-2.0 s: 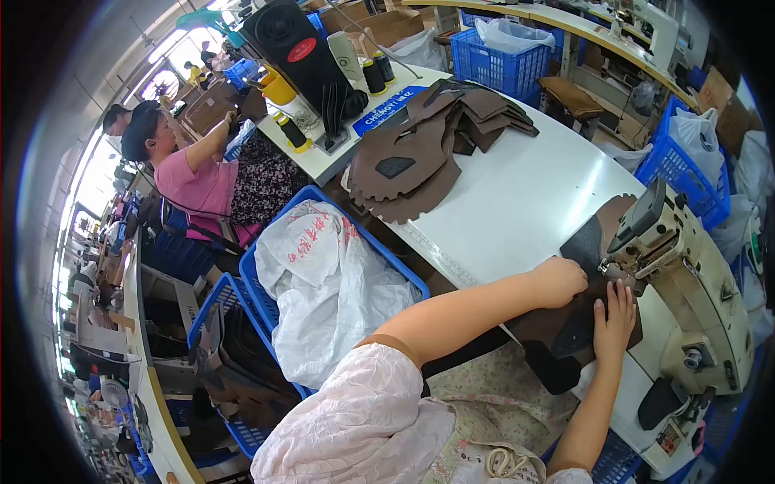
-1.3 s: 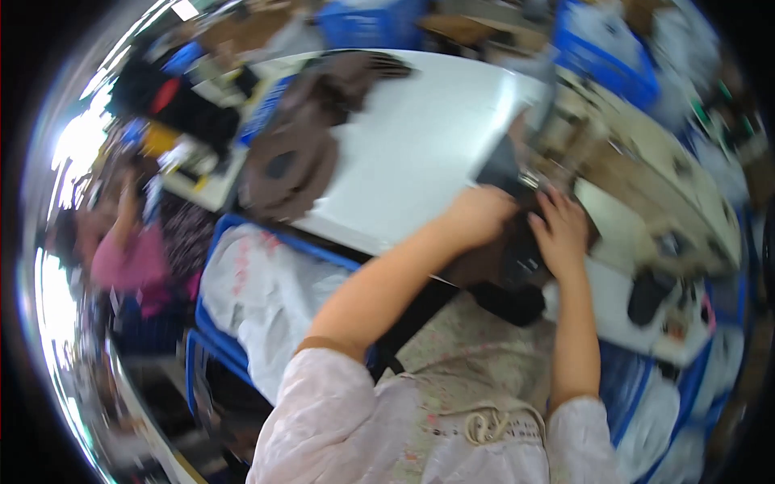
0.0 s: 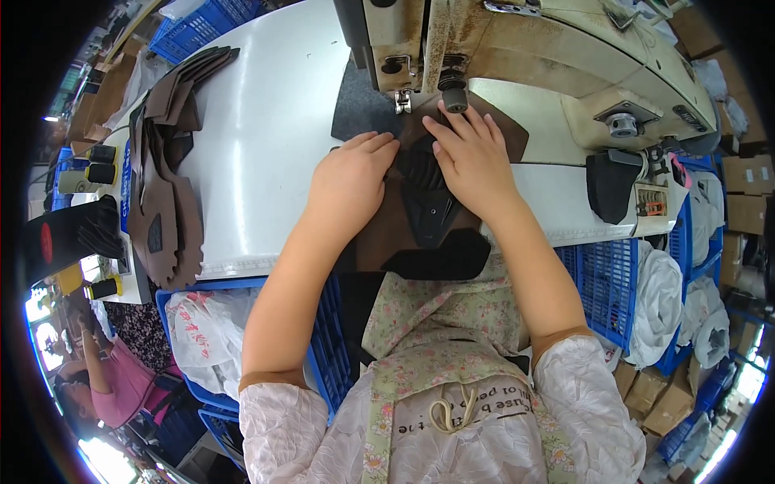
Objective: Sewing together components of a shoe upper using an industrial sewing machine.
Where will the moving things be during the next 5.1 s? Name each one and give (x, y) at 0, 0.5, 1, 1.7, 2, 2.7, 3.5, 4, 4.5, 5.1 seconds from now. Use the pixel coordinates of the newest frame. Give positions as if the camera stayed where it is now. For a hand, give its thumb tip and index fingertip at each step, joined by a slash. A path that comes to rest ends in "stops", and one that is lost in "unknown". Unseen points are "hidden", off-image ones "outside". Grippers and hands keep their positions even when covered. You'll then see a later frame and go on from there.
brown and black shoe upper: (418, 167) (418, 157) (418, 150) (414, 142) (413, 139) (419, 141) (429, 138) (425, 137) (406, 134) (404, 132)
left hand: (373, 166)/(395, 141) (377, 157)/(399, 133) (376, 146)/(401, 124) (367, 139)/(398, 116) (364, 139)/(396, 115) (381, 158)/(392, 130) (407, 155)/(405, 145) (399, 173)/(401, 130) (402, 182)/(397, 135) (376, 193)/(392, 139)
right hand: (438, 145)/(431, 122) (437, 136)/(430, 113) (436, 127)/(431, 108) (431, 120)/(430, 103) (428, 120)/(429, 103) (428, 130)/(436, 111) (439, 116)/(437, 102) (442, 119)/(436, 105) (418, 153)/(418, 128) (427, 159)/(422, 125)

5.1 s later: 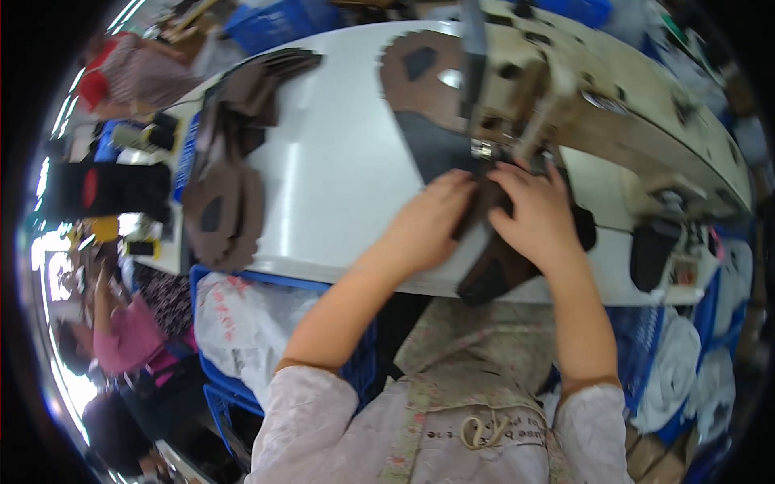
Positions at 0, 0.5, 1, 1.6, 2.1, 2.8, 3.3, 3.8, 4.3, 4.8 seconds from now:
brown and black shoe upper: (482, 179) (486, 181) (487, 179) (484, 179) (483, 173) (480, 168) (478, 163) (480, 162) (479, 163) (477, 150)
left hand: (446, 230)/(470, 184) (447, 227)/(474, 190) (446, 229)/(475, 190) (447, 231)/(476, 189) (447, 221)/(474, 182) (442, 200)/(472, 167) (443, 195)/(473, 162) (444, 193)/(471, 163) (439, 194)/(469, 162) (471, 199)/(478, 162)
right hand: (499, 209)/(499, 177) (502, 204)/(492, 192) (508, 205)/(490, 192) (504, 209)/(492, 192) (506, 201)/(491, 182) (502, 193)/(487, 172) (497, 195)/(484, 168) (493, 194)/(482, 168) (488, 194)/(480, 169) (511, 183)/(493, 165)

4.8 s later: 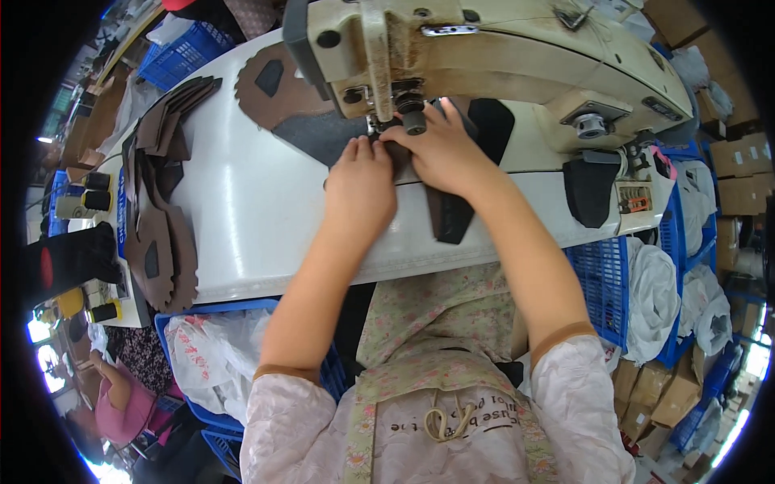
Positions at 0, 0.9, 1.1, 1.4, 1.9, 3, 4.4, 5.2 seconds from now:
brown and black shoe upper: (369, 127) (361, 135) (360, 134) (357, 133) (360, 129) (354, 130) (342, 125) (333, 121)
left hand: (374, 177)/(373, 139) (320, 181)/(359, 143) (320, 172)/(355, 139) (326, 172)/(356, 136) (325, 168)/(356, 134) (314, 175)/(345, 154) (343, 166)/(360, 147) (352, 153)/(358, 142)
right hand: (411, 150)/(390, 137) (394, 182)/(388, 159) (397, 181)/(390, 160) (400, 179)/(389, 159) (399, 178)/(389, 159) (405, 171)/(391, 155) (402, 150)/(389, 141) (400, 146)/(391, 138)

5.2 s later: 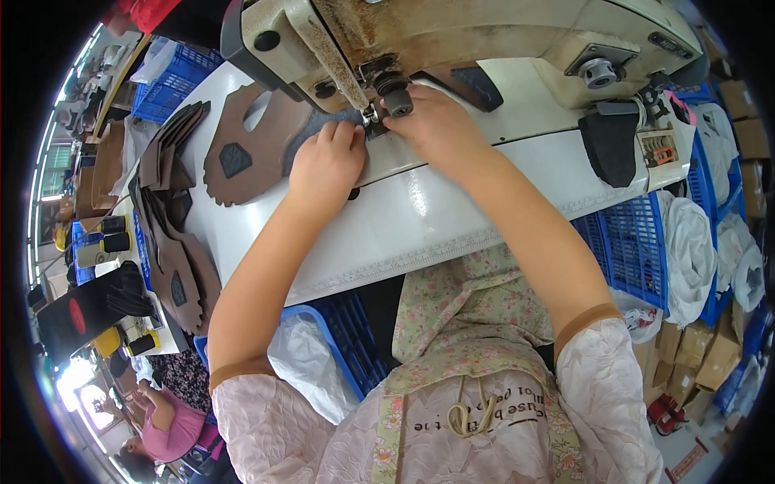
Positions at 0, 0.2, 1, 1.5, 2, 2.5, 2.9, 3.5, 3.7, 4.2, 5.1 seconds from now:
brown and black shoe upper: (325, 119) (312, 119) (302, 120) (300, 118) (311, 104) (313, 94) (296, 109) (298, 111) (299, 109) (291, 115) (272, 141)
orange thread snips: (661, 154) (661, 154) (661, 154) (661, 154) (661, 154) (661, 154) (661, 154) (661, 154) (661, 154) (661, 154) (647, 146)
left hand: (352, 147)/(356, 134) (354, 137)/(349, 136) (353, 135)/(354, 123) (358, 133)/(353, 129) (366, 130)/(358, 134) (370, 134)/(366, 138) (362, 134)/(357, 133) (360, 135)/(358, 128) (359, 137)/(360, 127) (343, 134)/(356, 116) (319, 146)/(334, 122)
right hand: (400, 130)/(389, 123) (398, 126)/(388, 120) (397, 118)/(389, 115) (403, 118)/(395, 118) (400, 109)/(399, 104) (411, 113)/(399, 107) (399, 112)/(385, 109) (403, 116)/(382, 111) (405, 122)/(389, 108) (700, 89)/(696, 86) (652, 136)/(651, 129)

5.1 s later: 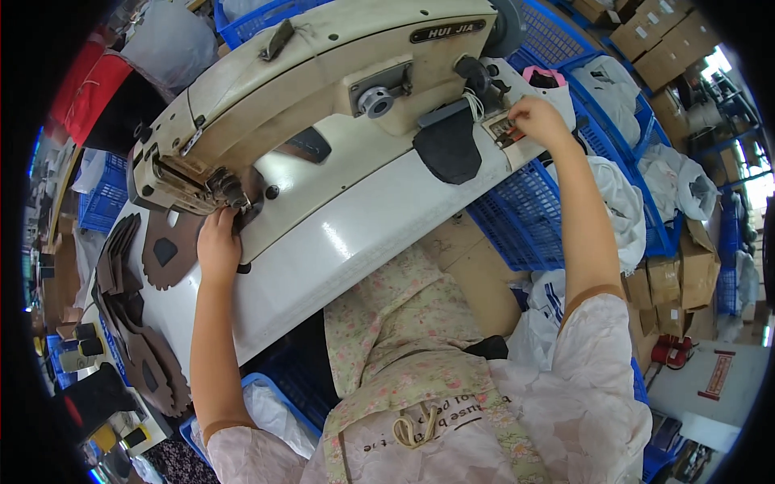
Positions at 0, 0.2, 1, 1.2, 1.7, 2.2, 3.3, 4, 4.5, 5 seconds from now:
brown and black shoe upper: (191, 236) (186, 232) (209, 246) (215, 248) (214, 247) (201, 255) (185, 274) (180, 268) (172, 270) (176, 283)
orange thread snips: (509, 131) (519, 134) (467, 172) (318, 240) (192, 241) (274, 257) (239, 248) (515, 135) stops
left hand: (227, 232)/(233, 210) (230, 226)/(233, 198) (254, 227)/(245, 209) (266, 223)/(256, 215) (278, 211)/(259, 193) (245, 226)/(228, 213) (226, 256)/(217, 249) (218, 258)/(206, 244) (212, 262)/(200, 248) (222, 265)/(210, 251)
right hand: (517, 118)/(515, 112) (521, 137)/(515, 129) (485, 139)/(474, 135) (317, 237)/(317, 217) (195, 226)/(205, 163) (277, 251)/(257, 211) (233, 227)/(232, 237) (516, 137)/(507, 127) (529, 96)/(522, 90) (450, 46)/(441, 25)

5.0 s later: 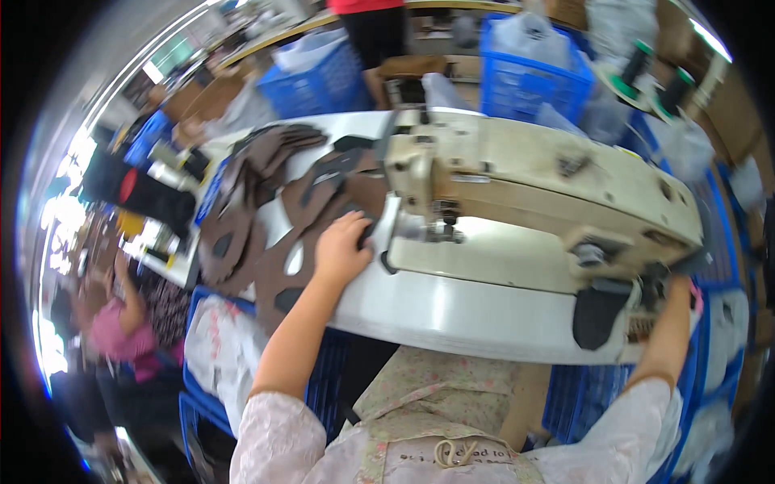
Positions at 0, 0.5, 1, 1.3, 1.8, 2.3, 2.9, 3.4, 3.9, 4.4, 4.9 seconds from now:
brown and black shoe upper: (317, 218) (317, 221) (315, 220) (305, 230) (310, 224) (290, 258) (317, 298) (405, 377) (436, 359) (447, 344) (437, 357)
black fabric patch: hidden hidden hidden hidden (741, 284) (363, 274) (347, 283) (448, 356) (486, 347) (484, 321) (449, 275)
left hand: (366, 241)/(366, 222) (372, 241)/(369, 223) (367, 240)/(365, 221) (350, 245)/(349, 226) (345, 238)/(349, 218) (320, 279)/(315, 269) (371, 323)/(359, 307) (356, 281)/(349, 248) (407, 271)/(408, 260) (423, 271)/(420, 242) (425, 271)/(430, 244)
right hand: (646, 221)/(651, 198) (655, 234)/(658, 211) (672, 223)/(675, 205) (673, 237)/(683, 226) (726, 289)/(741, 291) (355, 319)/(383, 278) (357, 270)/(370, 271) (442, 338)/(452, 334) (489, 320)/(496, 324) (510, 335)/(516, 326) (433, 303)/(452, 292)

